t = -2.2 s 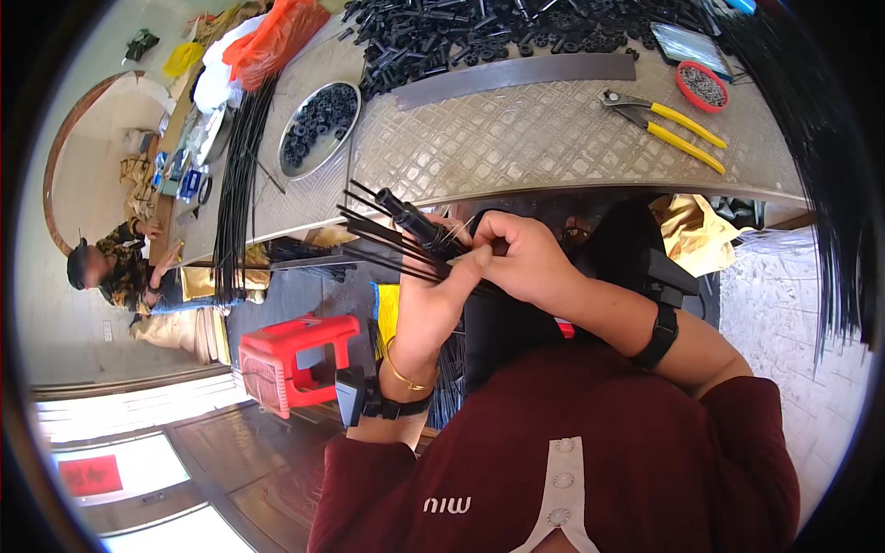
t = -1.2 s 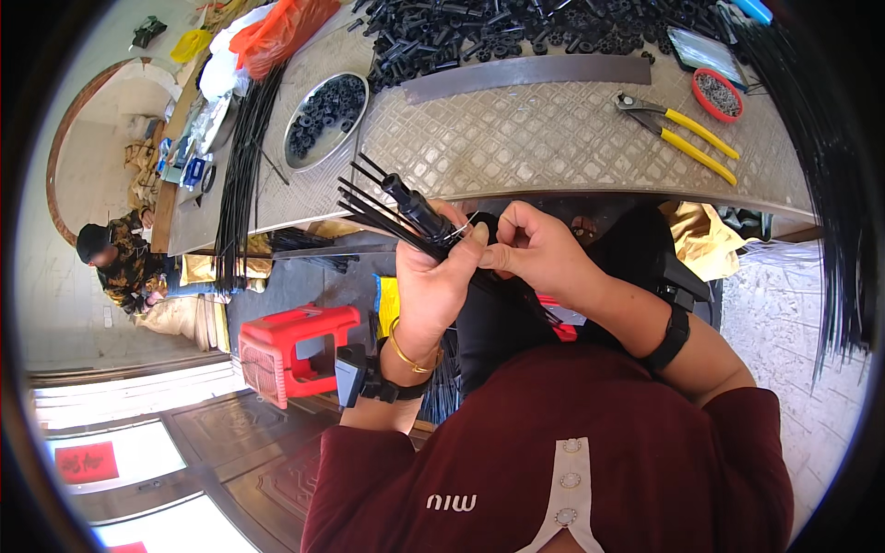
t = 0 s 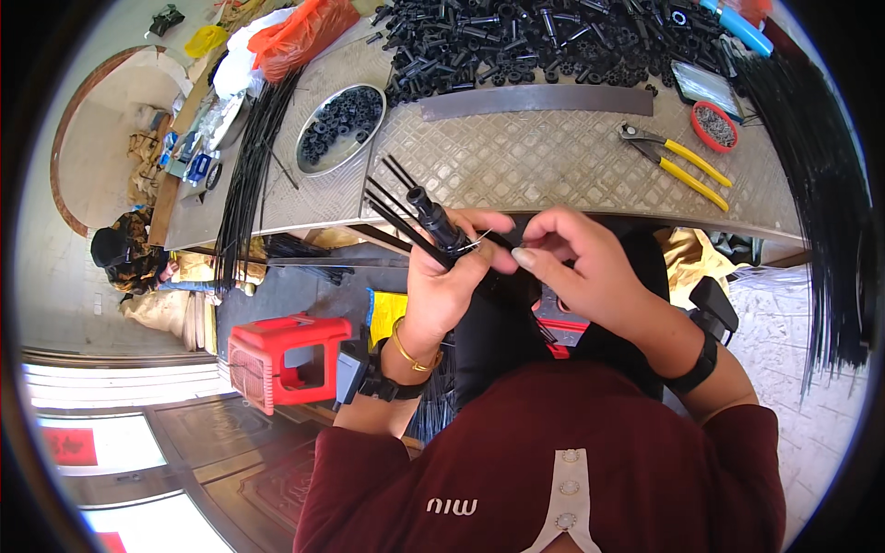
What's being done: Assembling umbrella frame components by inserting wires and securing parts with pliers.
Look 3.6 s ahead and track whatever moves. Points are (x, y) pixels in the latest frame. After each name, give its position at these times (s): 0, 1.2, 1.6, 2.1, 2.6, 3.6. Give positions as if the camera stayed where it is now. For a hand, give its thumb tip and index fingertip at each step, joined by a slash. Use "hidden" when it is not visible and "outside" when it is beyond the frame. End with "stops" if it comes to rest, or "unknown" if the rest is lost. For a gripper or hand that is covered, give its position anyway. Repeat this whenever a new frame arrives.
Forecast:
black umbrella rib bundle with runner: (456, 246) (485, 247) (487, 246) (497, 234) (497, 227) (516, 250)
left hand: (491, 247)/(478, 243) (527, 266)/(511, 241) (523, 258)/(509, 241) (532, 257)/(522, 236) (533, 255)/(528, 236) (564, 290)/(527, 247)
right hand: (525, 259)/(532, 243) (532, 265)/(529, 228) (526, 258)/(532, 243) (534, 248)/(542, 234) (535, 248)/(532, 233) (679, 175)/(691, 164)

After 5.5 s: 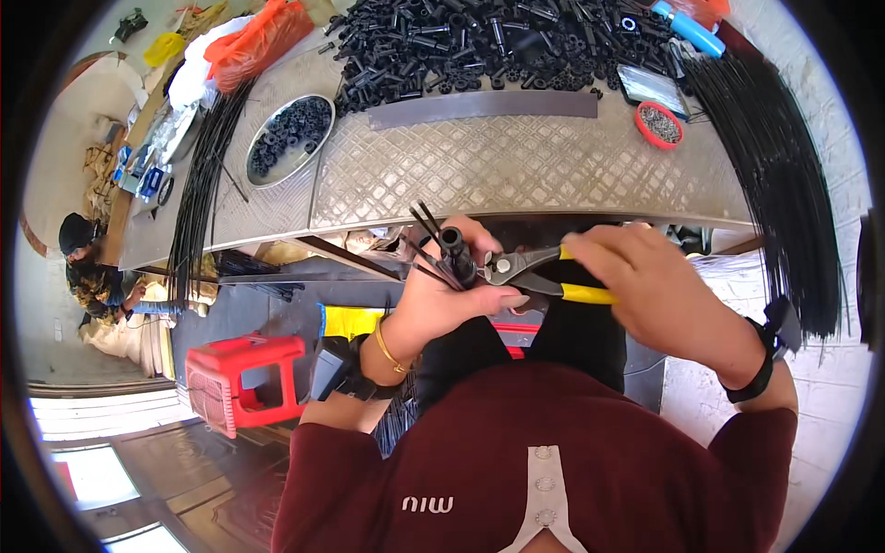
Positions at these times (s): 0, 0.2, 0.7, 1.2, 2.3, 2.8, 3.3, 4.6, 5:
black umbrella rib bundle with runner: (460, 263) (476, 291) (484, 273) (490, 282) (482, 278) (459, 237) (447, 223) (449, 268) (460, 273)
yellow-handled pliers: (559, 272) (567, 323) (569, 290) (576, 318) (571, 314) (578, 234) (540, 215) (548, 270) (554, 278)
left hand: (517, 310)/(497, 259) (523, 343)/(510, 265) (531, 324)/(513, 265) (537, 334)/(532, 282) (532, 324)/(528, 283) (447, 266)/(498, 201) (410, 231)/(480, 199) (510, 309)/(490, 270) (517, 317)/(501, 273)
right hand: (605, 332)/(570, 271) (602, 347)/(581, 340) (607, 314)/(575, 268) (599, 331)/(595, 347) (585, 329)/(577, 342) (598, 279)/(591, 255) (595, 223)/(581, 190) (584, 308)/(551, 267) (594, 322)/(557, 255)

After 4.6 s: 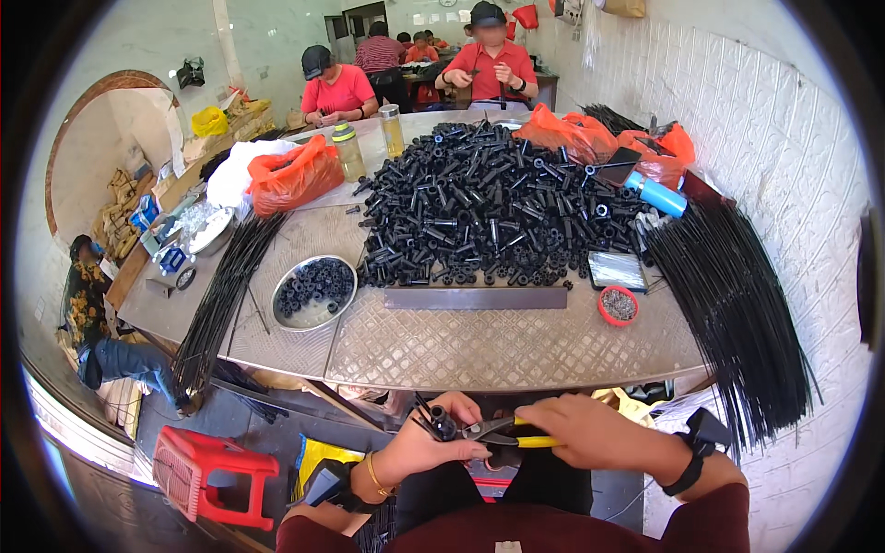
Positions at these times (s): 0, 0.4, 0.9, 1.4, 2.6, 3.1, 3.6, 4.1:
black umbrella rib bundle with runner: (442, 426) (450, 430) (462, 459) (443, 409) (465, 413) (459, 400) (455, 395) (449, 398)
yellow-handled pliers: (516, 431) (521, 437) (534, 473) (513, 442) (521, 455) (510, 451) (519, 422) (515, 417)
left hand: (485, 458)/(473, 430) (490, 464)/(480, 432) (492, 486)/(487, 453) (430, 428)/(479, 399) (456, 422)/(496, 423) (452, 405)/(489, 401) (448, 400)/(482, 401) (419, 372)/(473, 380)
right hand: (545, 458)/(520, 429) (552, 468)/(525, 421) (555, 492)/(522, 477) (543, 470)/(509, 446) (543, 463)/(529, 483) (527, 474)/(534, 462) (558, 437)/(554, 430) (535, 443)/(540, 427)

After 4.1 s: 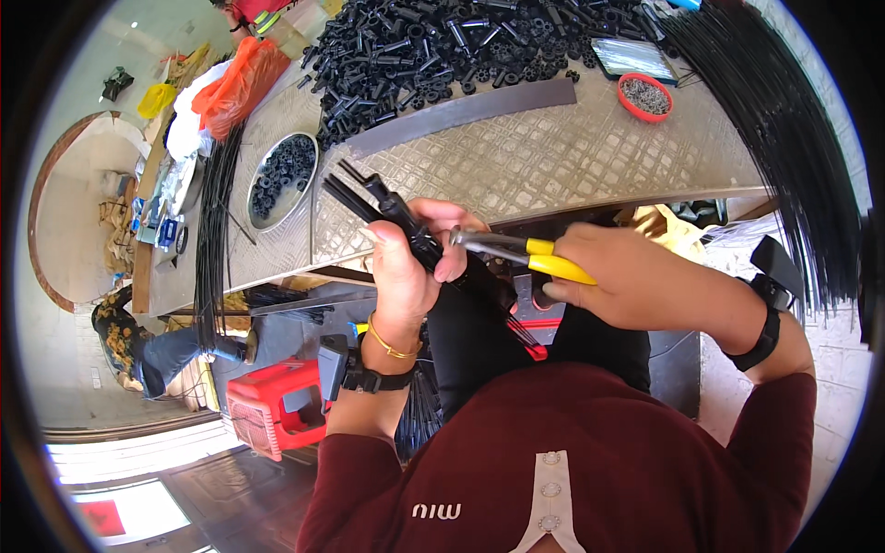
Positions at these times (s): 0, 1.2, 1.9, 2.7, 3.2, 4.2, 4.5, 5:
black umbrella rib bundle with runner: (429, 249) (434, 249) (424, 252) (410, 205) (412, 205) (483, 225) (470, 245) (481, 249)
yellow-handled pliers: (528, 254) (506, 271) (507, 273) (630, 80) (627, 80) (539, 158) (494, 184) (502, 192)
left hand: (372, 226)/(461, 214) (389, 229)/(445, 220) (375, 237)/(438, 223) (386, 194)/(438, 191) (399, 200)/(446, 200) (467, 206)/(498, 164) (446, 230)/(474, 176) (458, 240)/(473, 177)
right hand: (562, 289)/(566, 265) (514, 309)/(525, 304) (520, 312)/(528, 303) (655, 105)/(643, 87) (655, 103)/(650, 91) (544, 187)/(543, 205) (498, 221)/(504, 240) (500, 232)/(504, 248)

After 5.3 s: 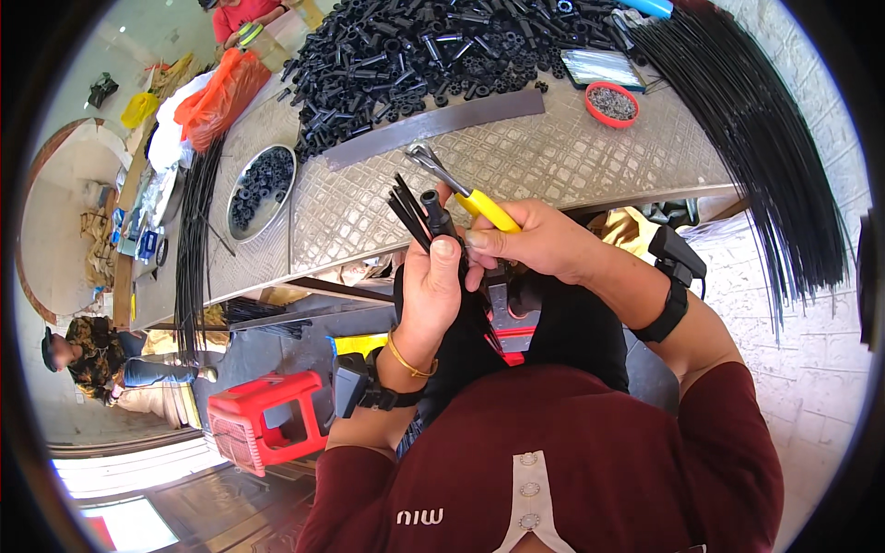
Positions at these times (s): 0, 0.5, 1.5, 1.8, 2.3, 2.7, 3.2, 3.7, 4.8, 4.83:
black umbrella rib bundle with runner: (456, 252) (448, 256) (413, 285) (409, 282) (399, 277) (402, 280) (403, 261) (259, 294) (460, 325) (459, 325)
yellow-handled pliers: (469, 199) (460, 213) (500, 267) (499, 270) (487, 274) (497, 262) (525, 218) (551, 149) stops
left hand: (436, 241)/(444, 189) (463, 261)/(446, 197) (478, 308)/(436, 260) (476, 300)/(436, 259) (456, 288)/(425, 260) (463, 307)/(436, 256) (435, 250)/(407, 236) (195, 258)/(218, 269) (437, 300)/(430, 287) (437, 303)/(431, 291)
right hand: (471, 241)/(475, 254) (469, 265)/(472, 234) (552, 276)/(523, 251) (543, 276)/(530, 260) (531, 288)/(520, 267) (555, 273)/(534, 253) (546, 243)/(541, 215) (533, 391)/(491, 330) (472, 313)/(473, 304) (474, 306)/(471, 305)

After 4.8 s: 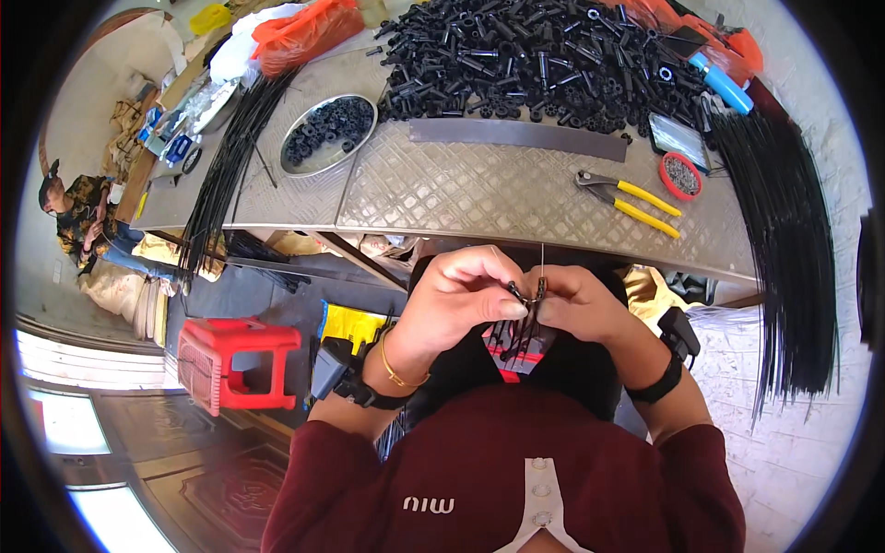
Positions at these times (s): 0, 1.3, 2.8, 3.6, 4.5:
black umbrella rib bundle with runner: (519, 324) (503, 308) (495, 263) (503, 259) (505, 274)
small black plastic notch ring: hidden hidden (462, 190) (473, 192) (474, 221)
left hand: (512, 296)/(508, 284) (330, 132)/(328, 129) (449, 172)/(458, 170) (460, 178)/(467, 175) (472, 243)/(482, 202)
right hand: (535, 311)/(526, 309) (510, 305)/(501, 300) (481, 239)/(477, 258) (488, 243)/(485, 263) (486, 257)/(486, 273)

